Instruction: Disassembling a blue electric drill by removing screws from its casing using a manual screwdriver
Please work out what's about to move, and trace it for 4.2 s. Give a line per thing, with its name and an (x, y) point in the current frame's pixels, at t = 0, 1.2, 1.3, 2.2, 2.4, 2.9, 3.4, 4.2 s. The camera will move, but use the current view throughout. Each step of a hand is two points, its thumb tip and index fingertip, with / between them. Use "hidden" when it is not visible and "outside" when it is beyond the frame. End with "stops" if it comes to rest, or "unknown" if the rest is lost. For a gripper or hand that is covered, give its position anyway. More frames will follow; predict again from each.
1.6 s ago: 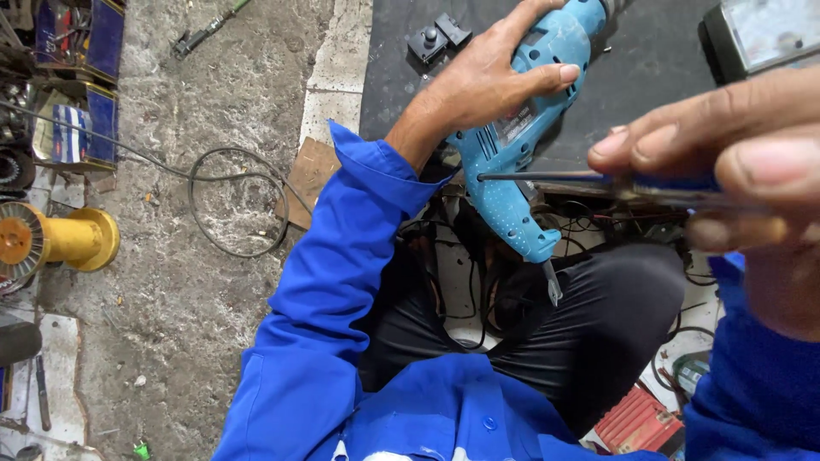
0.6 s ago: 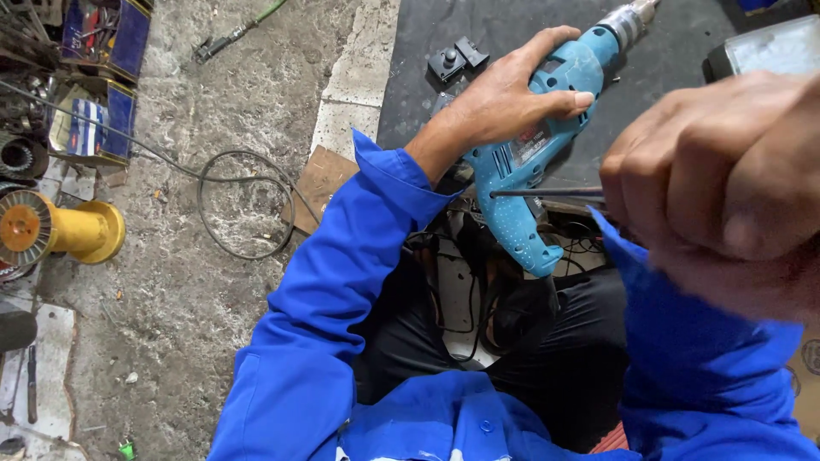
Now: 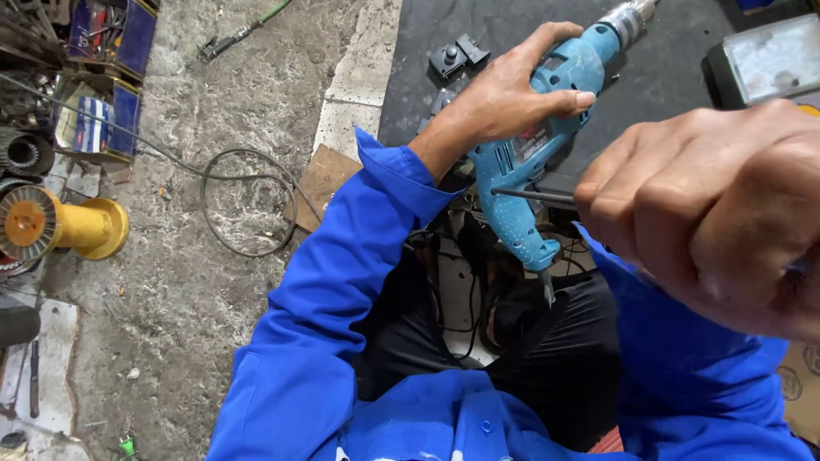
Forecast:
blue-handled screwdriver: (602, 202) (731, 164) (719, 158) (714, 157) (727, 156) (761, 202) (725, 190) (740, 189)
left hand: (585, 99)/(583, 36) (587, 107)/(583, 39) (584, 108)/(583, 40) (586, 108)/(581, 37) (586, 110)/(585, 38) (592, 123)/(603, 32) (587, 112)/(592, 27) (585, 117)/(586, 36)
right hand: (737, 254)/(736, 285) (800, 153)/outside (783, 141)/(807, 188) outside outside outside outside outside

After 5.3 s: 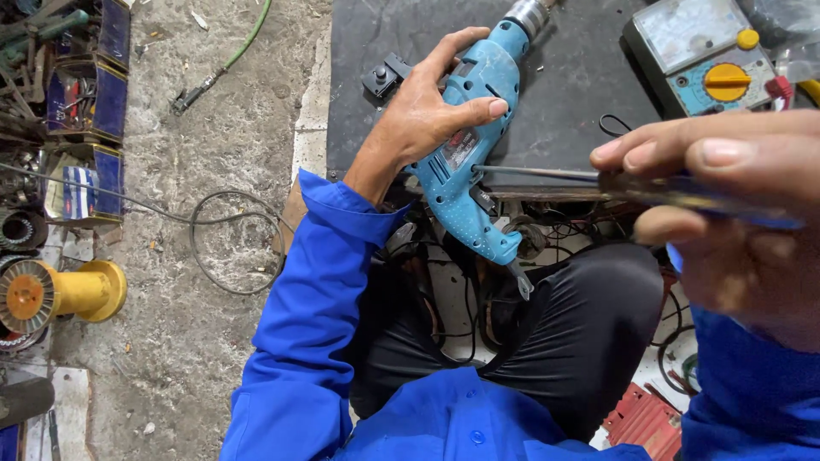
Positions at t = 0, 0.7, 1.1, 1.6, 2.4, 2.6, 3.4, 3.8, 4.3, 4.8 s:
blue-handled screwdriver: (598, 177) (617, 177) (611, 206) (627, 193) (599, 200) (608, 174) (605, 189) (623, 173) (615, 183) (618, 183)
right hand: (714, 158)/(641, 171) (669, 182)/(650, 154) (712, 268)/(721, 201) (707, 229)/(743, 173) (681, 234)/(672, 231) (634, 203)/(684, 138) (700, 230)/(712, 146) (682, 193)/(737, 126) (626, 225)/(691, 160) (652, 211)/(723, 161)

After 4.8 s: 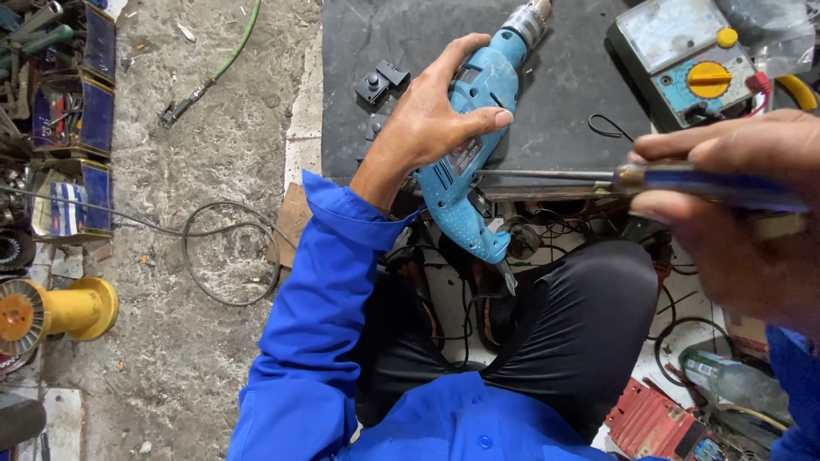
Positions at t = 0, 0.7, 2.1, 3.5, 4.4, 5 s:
blue electric drill: (473, 146) (472, 146) (472, 145) (473, 147) (467, 149) (444, 151)
blue-handled screwdriver: (611, 177) (615, 171) (612, 178) (643, 183) (627, 193) (559, 207)
left hand: (503, 119)/(489, 43) (507, 117)/(489, 42) (506, 118)/(490, 41) (510, 123)/(494, 46) (498, 117)/(480, 39) (470, 118)/(444, 59)
right hand: (646, 203)/(711, 152) (660, 186)/(705, 131) (668, 196)/(713, 167) (629, 214)/(694, 178) (652, 189)/(696, 138) (596, 235)/(593, 219)

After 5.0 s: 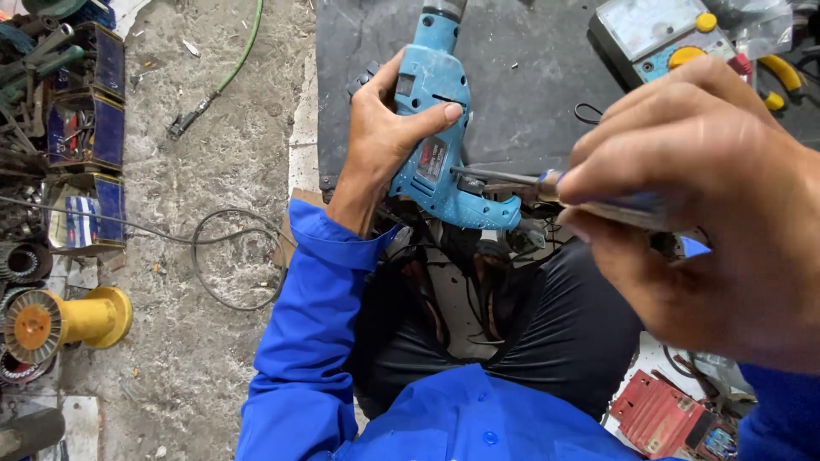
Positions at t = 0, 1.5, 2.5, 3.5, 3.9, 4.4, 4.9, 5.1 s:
blue electric drill: (436, 143) (432, 145) (422, 153) (419, 156) (415, 157) (414, 159) (417, 154) (416, 153)
blue-handled screwdriver: (534, 182) (526, 142) (502, 202) (496, 207) (576, 208) (522, 212) (485, 212) (481, 204)
left hand: (458, 110)/(431, 55) (438, 104)/(410, 74) (427, 112)/(402, 79) (420, 119)/(395, 81) stops
right hand: (572, 206)/(565, 190) (468, 140)/(479, 122) (455, 193)/(463, 176) (463, 195)/(449, 184) (514, 190)/(520, 177) (480, 194)/(479, 190) (449, 195)/(444, 195) (449, 196)/(448, 191)

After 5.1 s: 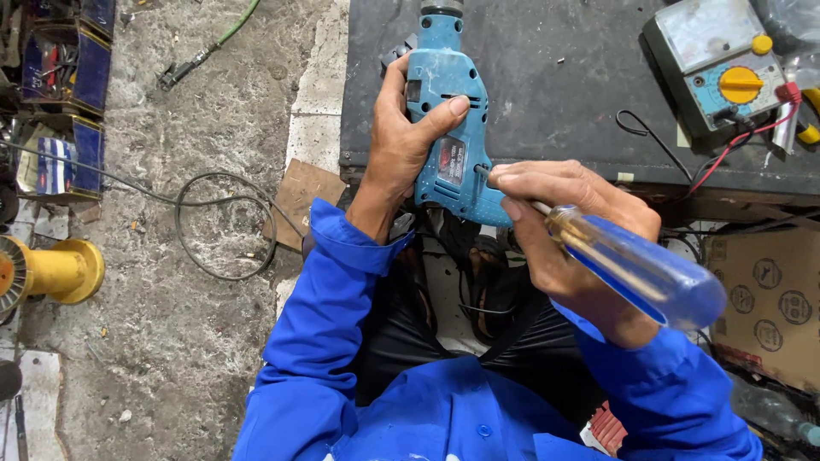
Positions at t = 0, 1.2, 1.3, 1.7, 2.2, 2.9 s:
blue electric drill: (454, 141) (458, 140) (457, 140) (453, 148) (427, 177) (445, 173)
blue-handled screwdriver: (541, 207) (548, 192) (558, 185) (723, 177) (736, 195) (671, 255)
left hand: (462, 103)/(435, 61) (468, 99)/(439, 62) (468, 98)/(439, 60) (458, 106)/(440, 61) (384, 127)/(450, 46) (410, 125)/(457, 52)
right hand: (504, 195)/(506, 190) (508, 184)/(502, 150) (518, 186)/(507, 143) (717, 162)/(732, 157) (703, 174)/(708, 166) (637, 233)/(641, 219)

